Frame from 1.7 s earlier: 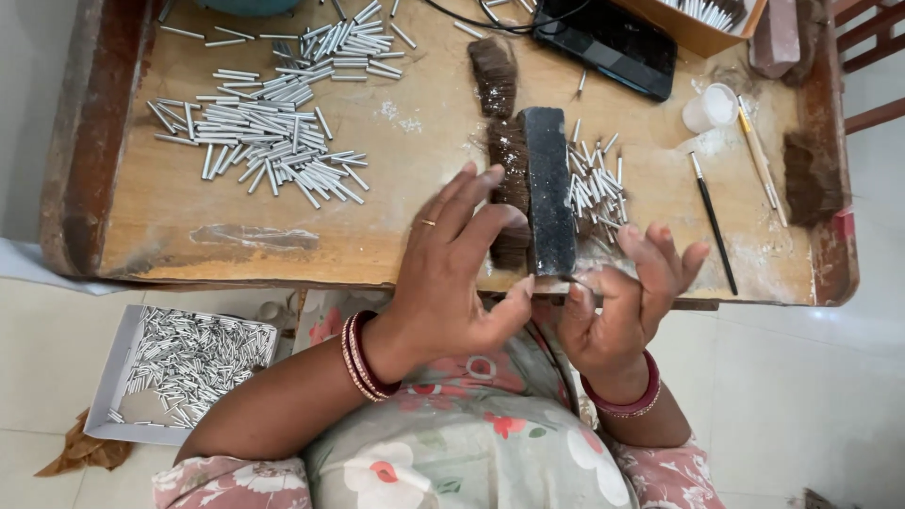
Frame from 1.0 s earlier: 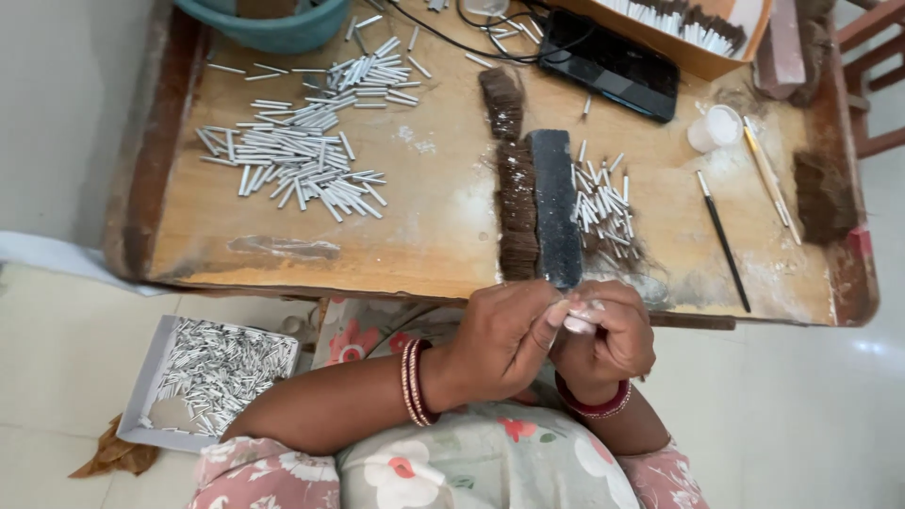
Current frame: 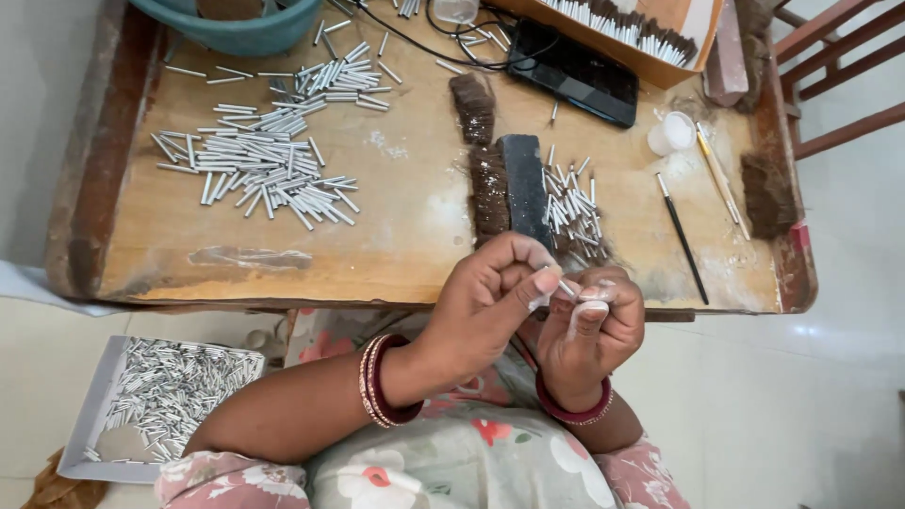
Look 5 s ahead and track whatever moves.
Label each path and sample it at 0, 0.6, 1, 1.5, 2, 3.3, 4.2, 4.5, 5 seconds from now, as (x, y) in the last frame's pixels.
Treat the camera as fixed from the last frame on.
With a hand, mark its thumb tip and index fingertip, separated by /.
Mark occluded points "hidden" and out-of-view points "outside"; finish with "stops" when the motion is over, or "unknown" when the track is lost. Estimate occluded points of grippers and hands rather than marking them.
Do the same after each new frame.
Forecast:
small silver ferrule: (564, 287) (567, 306) (567, 311) (555, 321) hidden hidden hidden hidden hidden
left hand: (553, 285)/(555, 280) (546, 300)/(550, 295) (547, 309)/(550, 298) (546, 322)/(552, 316) (515, 290)/(501, 204) (482, 281)/(477, 270) (538, 294)/(526, 307) (366, 103)/(371, 100) (378, 93)/(386, 79)
right hand: (597, 312)/(593, 296) (576, 310)/(596, 316) (575, 312)/(596, 313) (564, 315)/(578, 316) (580, 255)/(598, 239) (521, 273)/(528, 268) (551, 296)/(560, 299) (598, 305)/(598, 296) (615, 314)/(623, 305)

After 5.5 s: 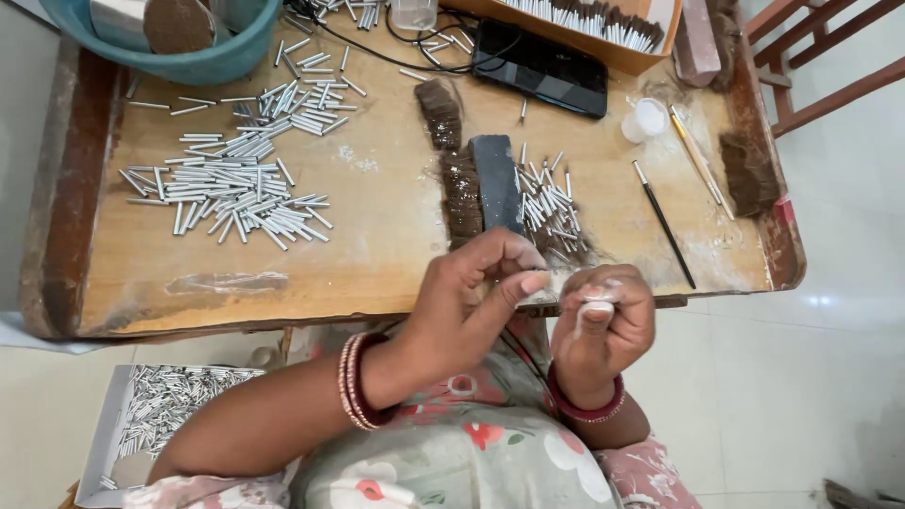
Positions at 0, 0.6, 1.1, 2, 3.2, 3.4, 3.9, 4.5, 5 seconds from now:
black-handled thin paintbrush: (665, 225) (665, 225) (665, 225) (665, 225) (665, 225) (665, 225) (560, 317) (551, 314) (595, 353)
small silver ferrule: hidden (561, 300) (549, 306) (548, 324) (530, 312) (484, 283) (479, 269) (488, 273) (511, 302)
left hand: (536, 284)/(542, 270) (537, 292)/(543, 285) (525, 305)/(530, 290) (528, 324)/(536, 321) (513, 318)/(515, 312) (479, 289)/(474, 276) (469, 273)/(476, 265) (484, 276)/(484, 279) (518, 318)/(520, 306)
right hand: (599, 309)/(599, 293) (580, 321)/(590, 303) (556, 339)/(592, 307) (543, 330)/(567, 324) (538, 317)/(545, 316) (671, 233)/(701, 221) (558, 317)/(575, 314) (554, 316)/(563, 311) (537, 334)/(549, 310)

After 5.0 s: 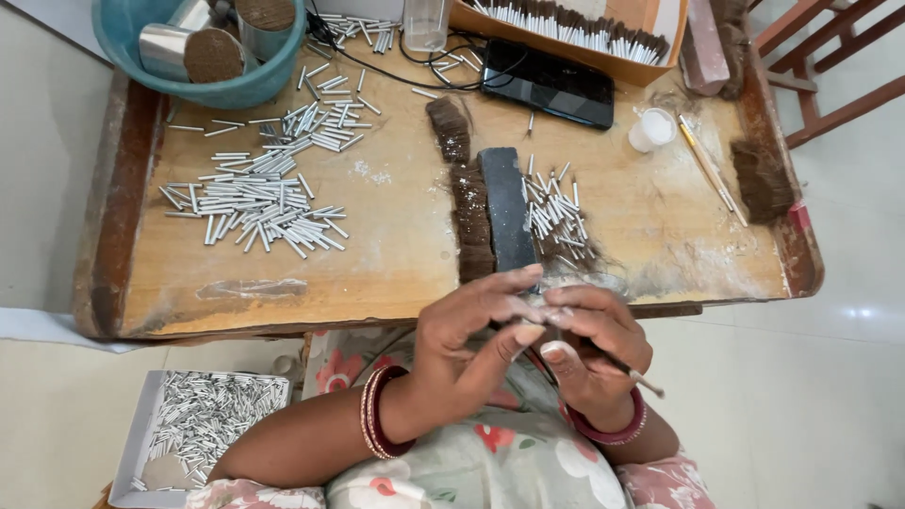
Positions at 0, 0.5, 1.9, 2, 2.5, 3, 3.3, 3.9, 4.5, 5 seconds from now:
black-handled thin paintbrush: (600, 351) (622, 381) (547, 129) (555, 157) (635, 305) (567, 306) (560, 307) (632, 388) (623, 400) (649, 202)
small silver ferrule: (507, 302) (530, 329) hidden hidden (619, 198) stops
silver ferrule with brown bristles: hidden hidden hidden hidden hidden (491, 263) (492, 266) (546, 326) (546, 323) hidden
left hand: (517, 317)/(519, 305) (510, 314)/(516, 312) (528, 296)/(525, 222) (526, 293)/(524, 222) (550, 311)/(563, 285) (488, 261)/(492, 256) (492, 267)/(491, 266) (532, 321)/(535, 315) (548, 335)/(552, 331) (465, 233)/(455, 211)
right hand: (541, 333)/(553, 309) (546, 343)/(559, 333) (542, 138)/(549, 122) (551, 167)/(557, 150) (564, 316)/(584, 308) (567, 306)/(572, 297) (558, 307)/(565, 296) (557, 340)/(565, 323) (559, 355)/(570, 349) (622, 204)/(640, 191)

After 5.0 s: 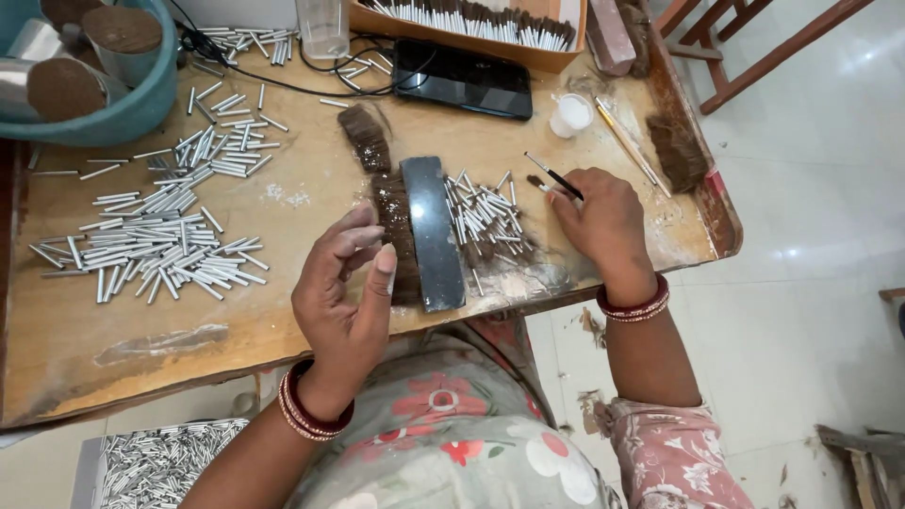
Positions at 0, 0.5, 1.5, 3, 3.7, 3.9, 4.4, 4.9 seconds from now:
black-handled thin paintbrush: (574, 191) (520, 190) (510, 315) (568, 384) (589, 217) (550, 195) (565, 223) (540, 363)
silver ferrule with brown bristles: hidden hidden (424, 270) (480, 341) hidden hidden hidden (540, 198)
silver ferrule with brown bristles: hidden hidden hidden hidden hidden hidden (524, 207) (465, 303)
left hand: (388, 253)/(374, 232) (388, 252)/(380, 233) (421, 285)/(421, 280) (449, 327)/(457, 331) (396, 261)/(376, 228) (385, 252)/(372, 232) (402, 259)/(398, 242) (462, 303)/(469, 304)
right hand: (549, 196)/(564, 181) (515, 196)/(528, 185) (493, 318)/(492, 275) (493, 352)/(500, 337) (562, 208)/(570, 200) (525, 191)/(533, 185) (527, 219)/(536, 218) (474, 313)/(479, 316)

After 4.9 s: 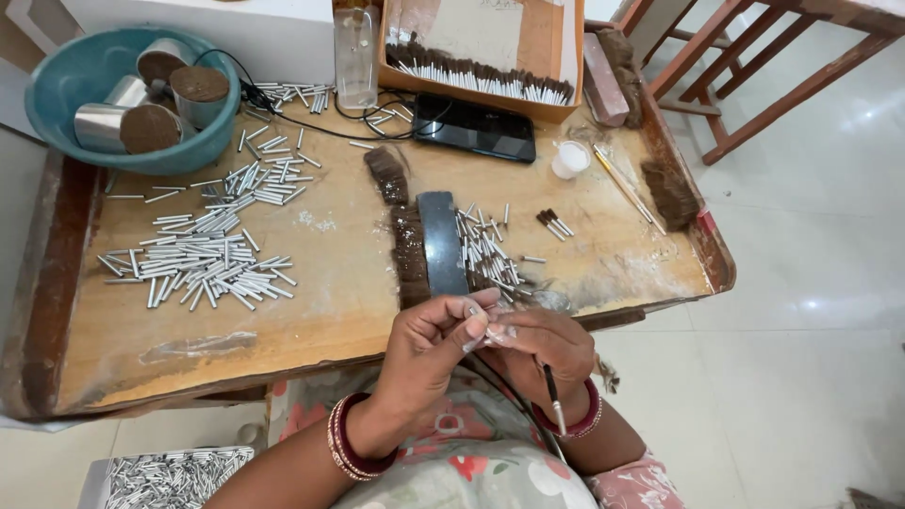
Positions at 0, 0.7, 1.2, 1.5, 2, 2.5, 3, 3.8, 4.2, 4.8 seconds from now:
black-handled thin paintbrush: (550, 379) (516, 347) (495, 326) (494, 329) (526, 359) (561, 391) (548, 410) (563, 299) (519, 316) (497, 323)
silver ferrule with brown bristles: (481, 324) (431, 300) (416, 302) (418, 308) (410, 304) (477, 353) (480, 341) (539, 227) stops
silver ferrule with brown bristles: hidden hidden hidden hidden hidden hidden hidden (515, 288) (440, 285) (443, 297)
left hand: (478, 322)/(484, 323) (436, 308)/(442, 302) (417, 306)/(424, 298) (426, 308)/(430, 309) (416, 308)/(421, 304) (465, 344)/(467, 342) (485, 351)/(485, 353) (457, 305)/(458, 287) (444, 295)/(448, 286) (444, 300)/(444, 308)
right hand: (489, 331)/(494, 333) (489, 349)/(505, 286) (501, 329)/(503, 317) (502, 330)/(504, 324) (494, 343)/(505, 320) (497, 365)/(503, 350) (498, 369)/(507, 360) (540, 279)/(542, 280) (509, 322)/(503, 299) (499, 323)/(504, 315)

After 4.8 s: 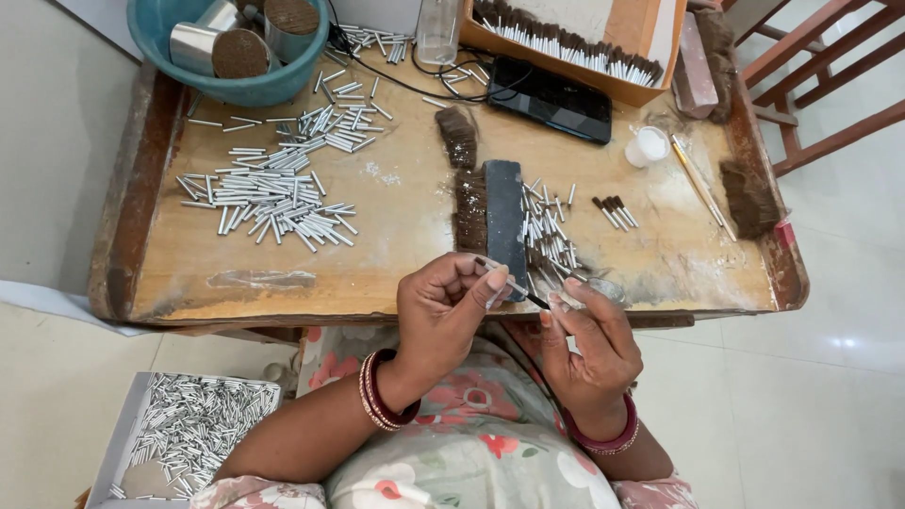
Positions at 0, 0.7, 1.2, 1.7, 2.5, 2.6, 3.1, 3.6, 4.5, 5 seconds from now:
black-handled thin paintbrush: (549, 308) (620, 393) (601, 341) (622, 203) (581, 346) (582, 358) (548, 306) (549, 316) (562, 399) (645, 233)
silver ferrule with brown bristles: (498, 273) (541, 336) (536, 307) hidden hidden hidden hidden hidden hidden hidden
silver ferrule with brown bristles: hidden hidden hidden hidden (519, 301) (519, 306) (476, 264) (477, 273) (513, 330) hidden
left hand: (499, 276)/(496, 284) (522, 317)/(527, 323) (535, 322)/(535, 320) (456, 241)/(453, 221) (511, 303)/(519, 301) (511, 302)/(520, 305) (470, 267)/(472, 260) (479, 276)/(481, 274) (511, 329)/(517, 326) (466, 247)/(447, 209)
right hand: (550, 308)/(557, 301) (550, 353)/(561, 344) (559, 328)/(561, 321) (600, 204)/(618, 196) (526, 326)/(537, 313) (531, 319)/(539, 315) (549, 307)/(561, 301) (542, 311)/(553, 299) (524, 351)/(533, 347) (624, 227)/(632, 225)

